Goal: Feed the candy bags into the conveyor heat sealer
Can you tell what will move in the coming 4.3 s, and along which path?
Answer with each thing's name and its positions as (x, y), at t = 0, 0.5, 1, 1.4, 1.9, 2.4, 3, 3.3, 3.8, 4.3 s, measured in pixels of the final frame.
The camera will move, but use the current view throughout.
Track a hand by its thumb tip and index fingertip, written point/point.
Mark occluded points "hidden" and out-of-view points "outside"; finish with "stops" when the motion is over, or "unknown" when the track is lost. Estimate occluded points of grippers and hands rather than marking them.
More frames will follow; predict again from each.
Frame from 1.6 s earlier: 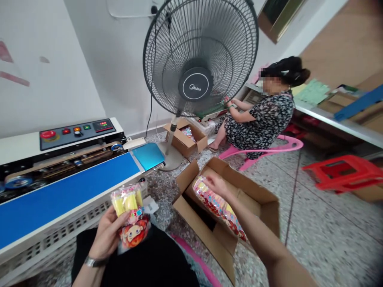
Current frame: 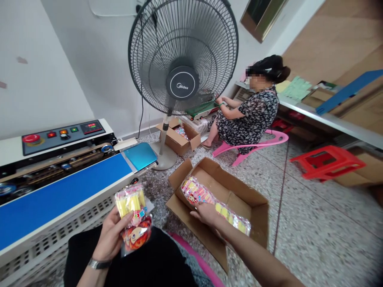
bunch of candy bags: (133, 218) (142, 212) (120, 206) (96, 206) (94, 211) (93, 214) (91, 210) (88, 208) (91, 204) (88, 204)
red and yellow candy bag: hidden hidden hidden hidden hidden hidden (126, 159) (112, 160) (42, 191) (42, 191)
red and yellow candy bag: hidden hidden hidden hidden hidden hidden hidden hidden (119, 163) (96, 171)
left hand: (133, 213)/(130, 197) (141, 209)/(137, 197) (114, 203)/(110, 194) (92, 202)/(86, 195) (96, 205)/(87, 194) (94, 207)/(86, 196) (87, 204)/(83, 197) (85, 202)/(81, 195) (86, 198)/(83, 192) (84, 197)/(80, 191)
right hand: (192, 213)/(196, 209) (168, 206)/(168, 197) (128, 191)/(129, 184) (107, 189)/(110, 184) (100, 198)/(97, 185) (101, 196)/(97, 186) (125, 151)/(127, 147) (113, 155)/(113, 149) (118, 155)/(119, 156) (100, 167)/(98, 164)

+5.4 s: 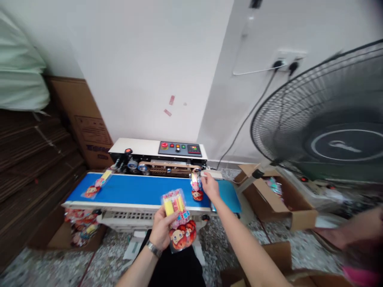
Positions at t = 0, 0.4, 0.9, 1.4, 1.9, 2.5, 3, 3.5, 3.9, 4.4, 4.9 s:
bunch of candy bags: (179, 220) (182, 214) (185, 213) (184, 213) (178, 212) (186, 214) (186, 218) (186, 218) (181, 217) (181, 212) (178, 214)
red and yellow candy bag: (196, 187) (166, 184) (166, 184) (166, 184) hidden hidden hidden hidden hidden hidden hidden
red and yellow candy bag: hidden hidden hidden hidden (203, 194) (198, 202) (199, 207) (199, 202) (211, 190) (178, 181) (178, 181)
right hand: (205, 177)/(204, 174) (190, 202)/(187, 198) (194, 197)/(194, 197) (193, 198)/(194, 198) (208, 187)/(210, 187) (201, 194)/(202, 194) (195, 196)/(194, 189) (196, 194)/(196, 189) (209, 181)/(211, 179) (192, 196)/(188, 194) (205, 179)/(204, 178)

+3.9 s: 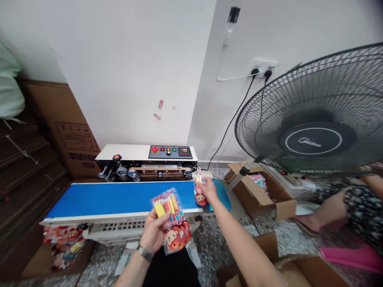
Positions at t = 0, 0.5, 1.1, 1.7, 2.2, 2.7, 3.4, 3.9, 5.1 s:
red and yellow candy bag: (200, 191) (167, 184) (167, 184) (167, 184) hidden hidden hidden hidden hidden
red and yellow candy bag: hidden hidden (191, 187) (142, 192) (142, 192) hidden hidden hidden hidden
red and pink candy bag: hidden hidden hidden (191, 201) (187, 188) (146, 191) (146, 191) hidden hidden
red and yellow candy bag: hidden hidden hidden hidden hidden hidden hidden (199, 192) (118, 194)
red and yellow candy bag: hidden hidden hidden hidden hidden hidden hidden (166, 223) (170, 232)
left hand: (170, 213)/(167, 205) (170, 209)/(167, 200) (170, 209)/(167, 201) (169, 208)/(166, 200) (171, 209)/(168, 201) (170, 207)/(168, 201) (170, 205)/(168, 204) (170, 210)/(168, 206) (172, 210)/(177, 205)
right hand: (198, 182)/(200, 179) (181, 199)/(178, 197) (194, 181)/(193, 180) (195, 185)/(192, 186) (191, 181)/(190, 177) (177, 204)/(176, 200) (178, 202)/(178, 190) (200, 181)/(200, 180) (171, 208)/(166, 202)

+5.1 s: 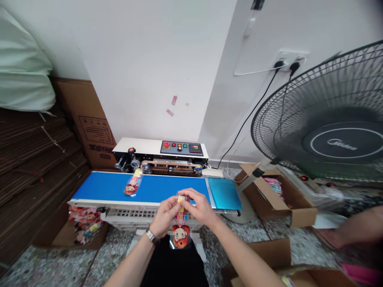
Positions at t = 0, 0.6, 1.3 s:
red and yellow candy bag: (181, 222) (185, 210) (198, 183)
left hand: (183, 203)/(187, 198) (180, 192)/(183, 189) (177, 210)/(178, 206)
right hand: (182, 201)/(177, 195) (185, 207)/(186, 197) (201, 181)/(203, 177)

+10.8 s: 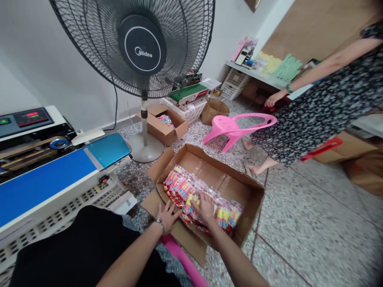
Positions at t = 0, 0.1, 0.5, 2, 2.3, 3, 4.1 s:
right hand: (193, 199)/(198, 195) (192, 197)/(197, 194) (191, 194)/(194, 193) (178, 197)/(177, 187) (206, 201)/(206, 191) (198, 203)/(200, 196) (197, 199)/(199, 199)

